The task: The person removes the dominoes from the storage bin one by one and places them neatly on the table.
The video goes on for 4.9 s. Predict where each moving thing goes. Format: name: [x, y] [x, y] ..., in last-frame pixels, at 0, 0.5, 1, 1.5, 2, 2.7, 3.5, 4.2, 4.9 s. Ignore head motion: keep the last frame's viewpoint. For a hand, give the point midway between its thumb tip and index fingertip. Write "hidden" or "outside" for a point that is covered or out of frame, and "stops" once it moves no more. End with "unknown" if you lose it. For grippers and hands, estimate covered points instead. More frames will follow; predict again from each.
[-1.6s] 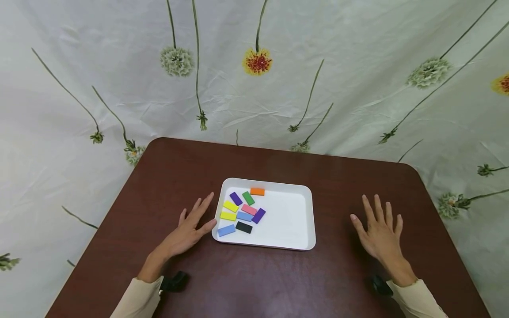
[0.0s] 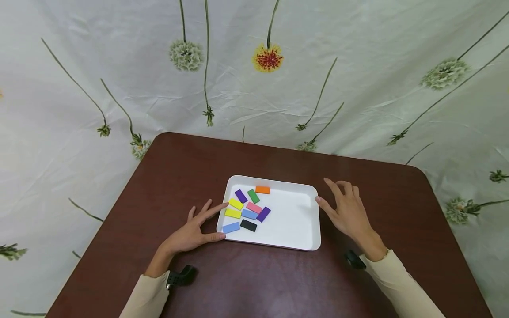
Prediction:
purple domino: [263, 214] [263, 214] [263, 214] [264, 213] [264, 213] [278, 204] [311, 194] [327, 194] [331, 202]
right hand: [310, 189] [283, 199] [259, 213] [255, 215] [254, 215] [268, 206] [302, 195] [317, 196] [322, 203]

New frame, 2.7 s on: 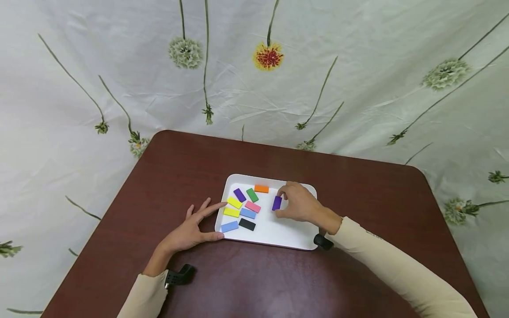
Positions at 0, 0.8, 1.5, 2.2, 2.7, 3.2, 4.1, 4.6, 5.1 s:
purple domino: [277, 203] [311, 193] [326, 194] [331, 202] stops
right hand: [267, 206] [301, 194] [316, 195] [321, 203] [319, 203] [319, 200] [291, 184] [268, 184] [256, 188]

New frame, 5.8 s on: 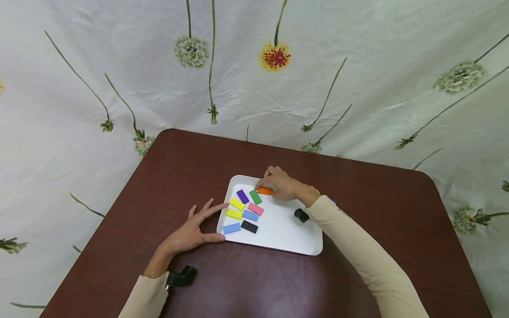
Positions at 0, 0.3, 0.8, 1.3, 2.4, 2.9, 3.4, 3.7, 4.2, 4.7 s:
orange domino: [265, 191] [265, 191] [266, 193] [280, 191] [344, 203] [346, 208] stops
right hand: [254, 191] [254, 191] [255, 194] [269, 192] [333, 203] [335, 208] [334, 207] [333, 207] [332, 207] [329, 202]

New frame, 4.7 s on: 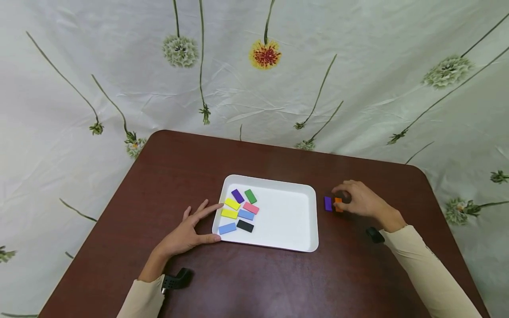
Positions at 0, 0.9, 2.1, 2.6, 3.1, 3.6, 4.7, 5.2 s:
green domino: [251, 196] [251, 196] [251, 196] [250, 195] [250, 194] [264, 191] [312, 186] [337, 194]
right hand: [323, 199] [282, 196] [240, 195] [239, 195] [239, 196] [253, 193] [301, 187] [325, 195]

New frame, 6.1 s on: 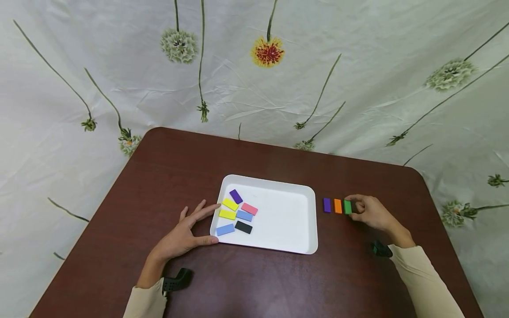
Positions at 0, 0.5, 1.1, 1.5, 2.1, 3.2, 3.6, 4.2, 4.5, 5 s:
right hand: [336, 207] [337, 207] [335, 206] [322, 203] [293, 202] [255, 203] [242, 207] stops

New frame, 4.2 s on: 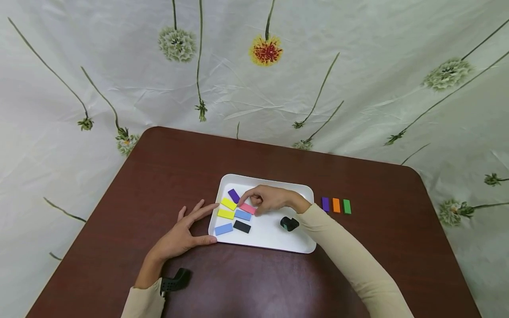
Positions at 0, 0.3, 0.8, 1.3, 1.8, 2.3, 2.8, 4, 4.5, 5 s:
pink domino: [247, 208] [248, 208] [251, 208] [274, 201] [312, 198] [345, 200] [357, 205] stops
right hand: [238, 211] [238, 210] [240, 209] [263, 202] [300, 200] [332, 202] [344, 205] [346, 208] [343, 200] [291, 201]

